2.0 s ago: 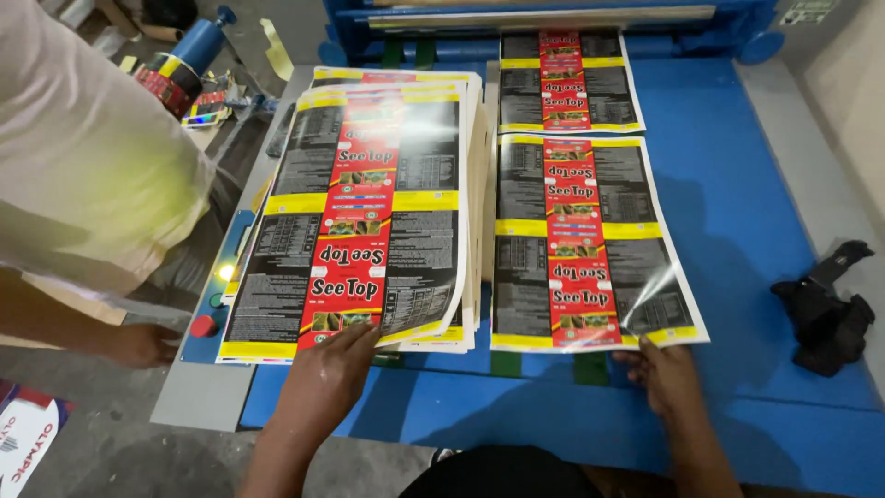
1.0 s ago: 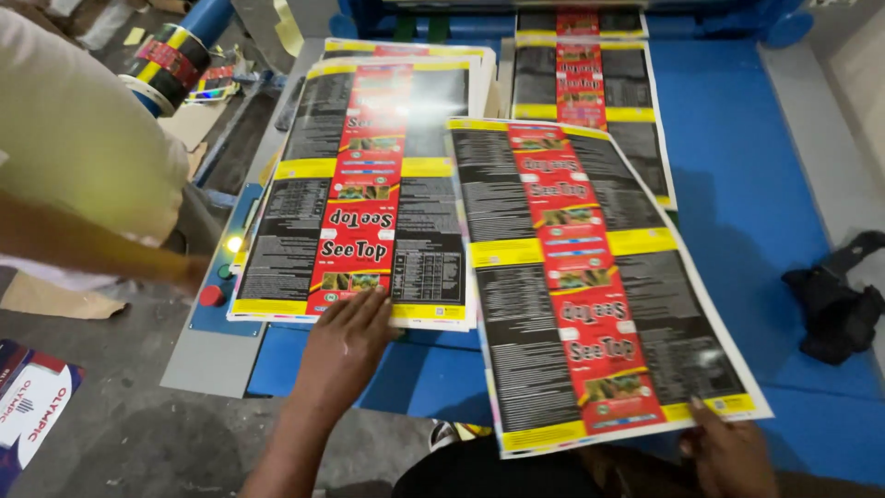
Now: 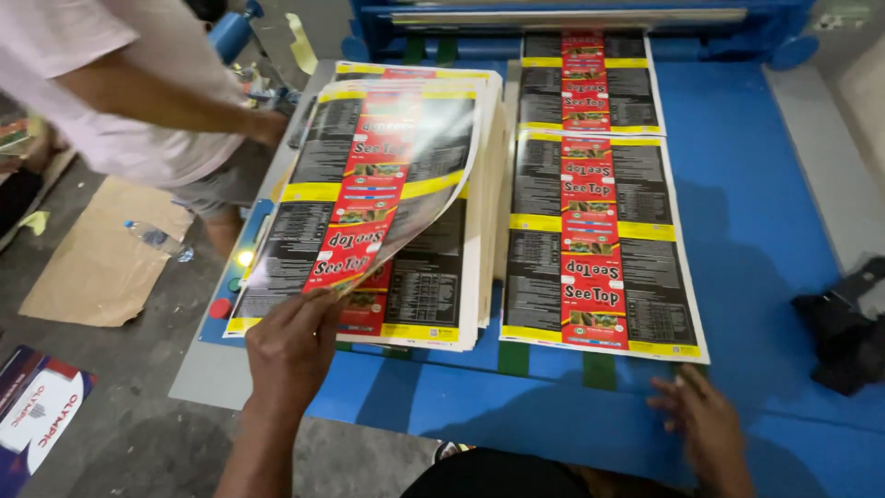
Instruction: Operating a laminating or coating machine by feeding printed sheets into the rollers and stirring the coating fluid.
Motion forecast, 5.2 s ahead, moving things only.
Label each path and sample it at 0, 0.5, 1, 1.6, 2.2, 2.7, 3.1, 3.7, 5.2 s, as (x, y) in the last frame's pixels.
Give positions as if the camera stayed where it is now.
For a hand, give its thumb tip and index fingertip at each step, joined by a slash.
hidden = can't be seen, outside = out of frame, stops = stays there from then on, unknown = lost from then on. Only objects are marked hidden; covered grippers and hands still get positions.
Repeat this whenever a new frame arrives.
printed SeeTop label sheet: (371, 194) (457, 206) (619, 273) (591, 267) (594, 105) (594, 105) (594, 105) (594, 105) hidden
printed SeeTop label sheet: hidden (313, 181) (367, 179) (370, 199) (397, 213) (595, 257) (614, 296) (580, 80) (580, 80)
printed SeeTop label sheet: hidden hidden hidden hidden hidden (390, 182) (363, 185) (369, 207) (600, 288)
left hand: (343, 310)/(342, 297) (495, 364)/(497, 344) (366, 318)/(373, 303) (361, 342)/(366, 330) (451, 372)/(460, 342) (421, 343)/(418, 304) (379, 314)/(373, 313) (348, 319)/(347, 304) (367, 320)/(358, 319)
right hand: (676, 381)/(672, 367) (580, 340)/(570, 333) (741, 451)/(733, 440) (674, 396)/(669, 389) (562, 370)/(556, 342) (727, 416)/(720, 408) (738, 442)/(731, 436) (680, 375)/(678, 363) (695, 436)/(688, 428)

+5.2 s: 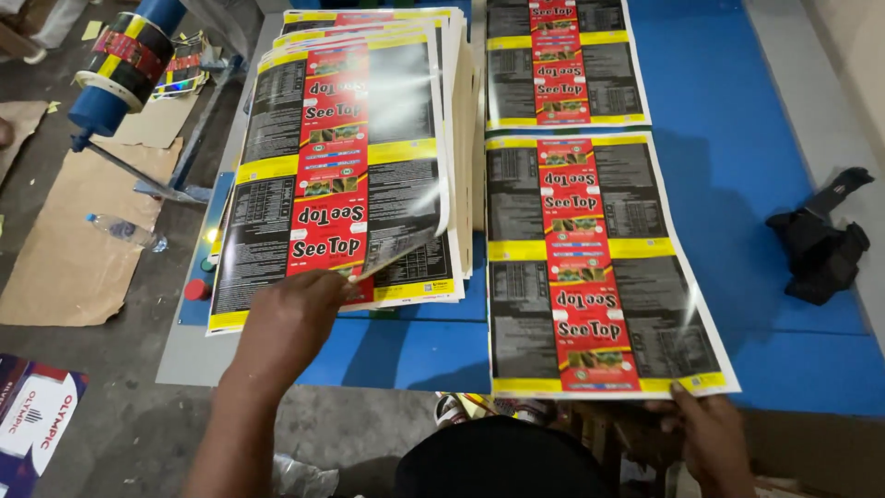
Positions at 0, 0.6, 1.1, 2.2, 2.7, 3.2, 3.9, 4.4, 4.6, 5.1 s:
printed SeeTop label sheet: (578, 250) (550, 36) (550, 36) (550, 36) (550, 36) (550, 36) hidden hidden hidden hidden
printed SeeTop label sheet: (332, 162) (323, 161) (471, 226) (564, 228) (543, 51) stops
printed SeeTop label sheet: hidden hidden (323, 181) (326, 177) (393, 210) (592, 226) (568, 258) outside stops
printed SeeTop label sheet: hidden hidden hidden hidden hidden (353, 153) (329, 191) (337, 198) (400, 209) (573, 244)
left hand: (344, 295)/(335, 294) (375, 314)/(382, 293) (420, 349)/(413, 315) (322, 289)/(323, 282) (491, 370)/(489, 352) (379, 308)/(377, 279) (369, 312)/(361, 314) (389, 334)/(395, 308) (477, 363)/(481, 335) (393, 317)/(370, 272)
right hand: (674, 387)/(668, 381) (617, 349)/(611, 329) (632, 360)/(625, 363) (649, 343)/(640, 339) (534, 349)/(520, 329) (702, 383)/(691, 381) (660, 388)/(651, 384) (643, 345)/(643, 328) (543, 355)/(536, 330) (688, 395)/(684, 384)

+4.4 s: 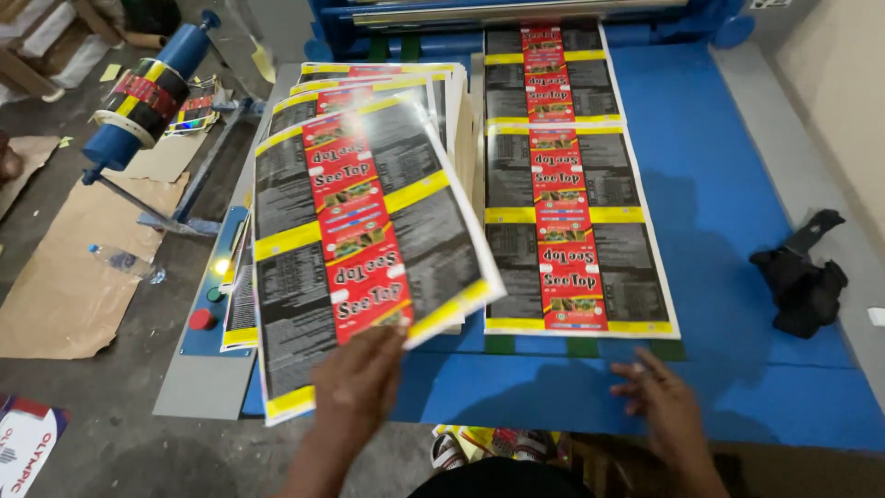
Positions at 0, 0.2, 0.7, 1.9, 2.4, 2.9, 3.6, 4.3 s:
printed SeeTop label sheet: (353, 219) (414, 227) (574, 261) (541, 127) stops
printed SeeTop label sheet: hidden hidden (358, 183) (359, 199) (470, 218) (599, 282) (575, 251) (527, 39)
printed SeeTop label sheet: hidden hidden hidden hidden (324, 158) (349, 183) (355, 190) (419, 227)
left hand: (396, 352)/(402, 327) (483, 381)/(487, 352) (399, 338)/(376, 293) (384, 330)/(391, 302) (427, 326)/(423, 297) (354, 302)/(354, 292) (354, 317)/(356, 299) (495, 379)/(484, 338)
right hand: (644, 363)/(643, 347) (547, 373)/(539, 349) (692, 413)/(686, 402) (640, 368)/(635, 352) (605, 364)/(601, 346) (710, 431)/(716, 416) (657, 361)/(654, 359) (553, 334)/(543, 327)

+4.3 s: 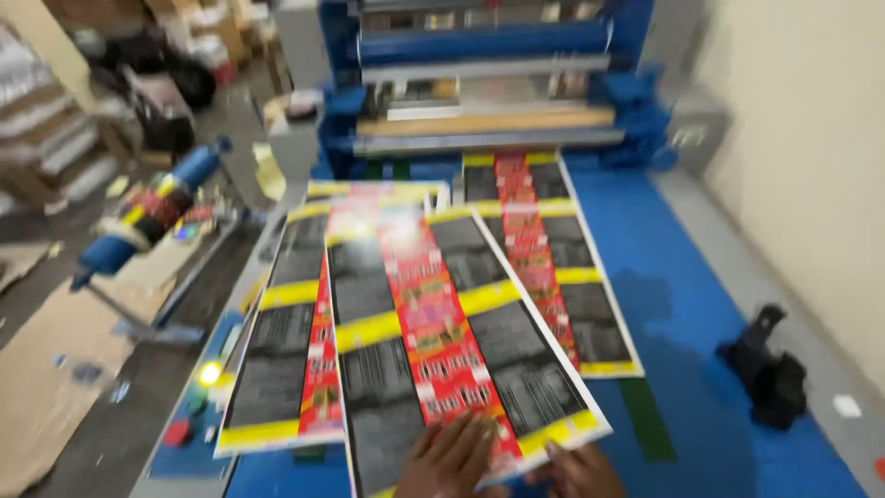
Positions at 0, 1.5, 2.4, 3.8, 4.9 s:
printed SeeTop label sheet: (431, 315) (554, 311) (554, 311) (554, 311) hidden
printed SeeTop label sheet: (307, 293) (380, 293) (591, 368) (539, 197) (539, 197)
printed SeeTop label sheet: hidden hidden (368, 250) (448, 316) (566, 362)
printed SeeTop label sheet: hidden hidden hidden (335, 248) (378, 265)
left hand: (496, 472)/(486, 426) (372, 416)/(373, 397) (377, 409)/(367, 370) (469, 445)/(464, 418) (390, 411)/(387, 388)
right hand: (549, 432)/(539, 424) (641, 455)/(641, 442) outside (592, 453)/(588, 453) outside

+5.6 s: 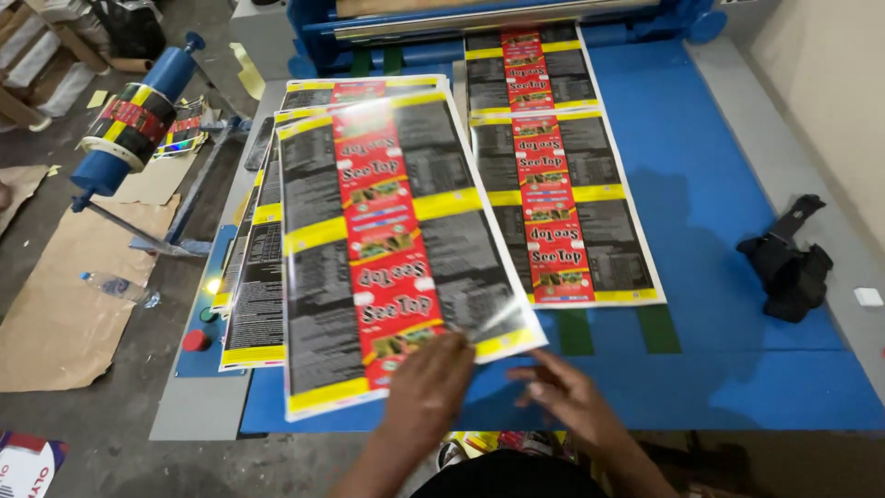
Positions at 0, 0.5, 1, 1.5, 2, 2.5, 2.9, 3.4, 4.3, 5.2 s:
printed SeeTop label sheet: (379, 221) (530, 249) (584, 288) (557, 239) (524, 113) (524, 113) (524, 113) (524, 113) (524, 113) hidden
printed SeeTop label sheet: hidden (344, 200) (332, 200) (346, 209) (413, 234) (560, 260) (586, 292) (557, 242) (508, 73) (508, 73)
printed SeeTop label sheet: hidden hidden hidden hidden (288, 172) (288, 172) (333, 182) (350, 191) (510, 248) (557, 263)
left hand: (462, 368)/(468, 344) (402, 366)/(396, 329) (368, 319)/(363, 309) (386, 331)/(384, 311) (510, 395)/(508, 361) (406, 341)/(367, 288) (347, 311)/(352, 294) (383, 335)/(383, 314) (387, 314)/(364, 278) (376, 327)/(376, 314)
right hand: (536, 378)/(526, 345) (678, 392)/(670, 389) (708, 432)/(698, 425) (656, 356)/(649, 347) (542, 370)/(530, 364) (690, 416)/(683, 408) (712, 438)/(706, 425) (647, 357)/(642, 348) (669, 392)/(661, 391) (681, 391)/(676, 386)

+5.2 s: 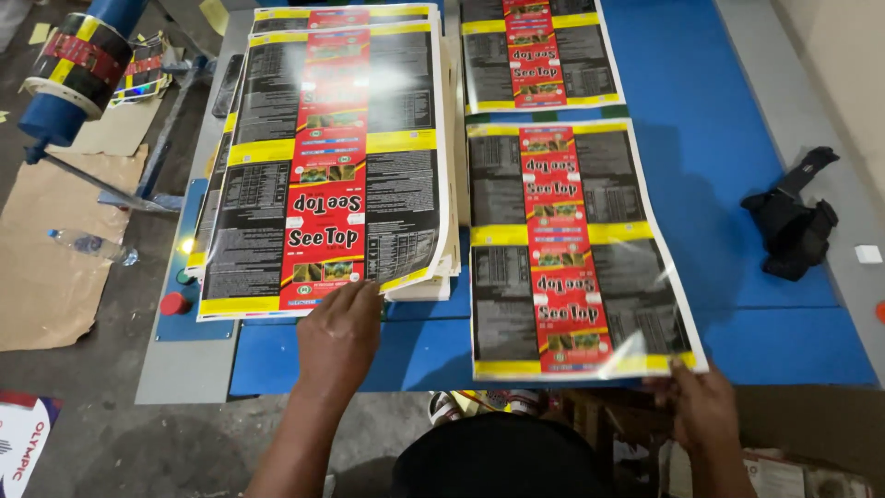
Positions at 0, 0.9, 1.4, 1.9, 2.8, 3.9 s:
printed SeeTop label sheet: (559, 235) (511, 52) (511, 52) (511, 52) (511, 52) hidden
printed SeeTop label sheet: (329, 147) (429, 214) (582, 247) (556, 231) (539, 136) (539, 136)
printed SeeTop label sheet: hidden (268, 139) (268, 139) (305, 146) (434, 222) (556, 224)
printed SeeTop label sheet: hidden hidden hidden hidden (277, 141) (330, 145)
left hand: (371, 300)/(371, 287) (480, 359)/(480, 330) (357, 289)/(351, 266) (362, 301)/(358, 293) (460, 344)/(457, 325) (380, 296)/(381, 284)
right hand: (675, 361)/(670, 356) (580, 334)/(570, 340) (700, 390)/(691, 385) (658, 353)/(653, 349) (601, 341)/(589, 344) (663, 343)/(660, 337)

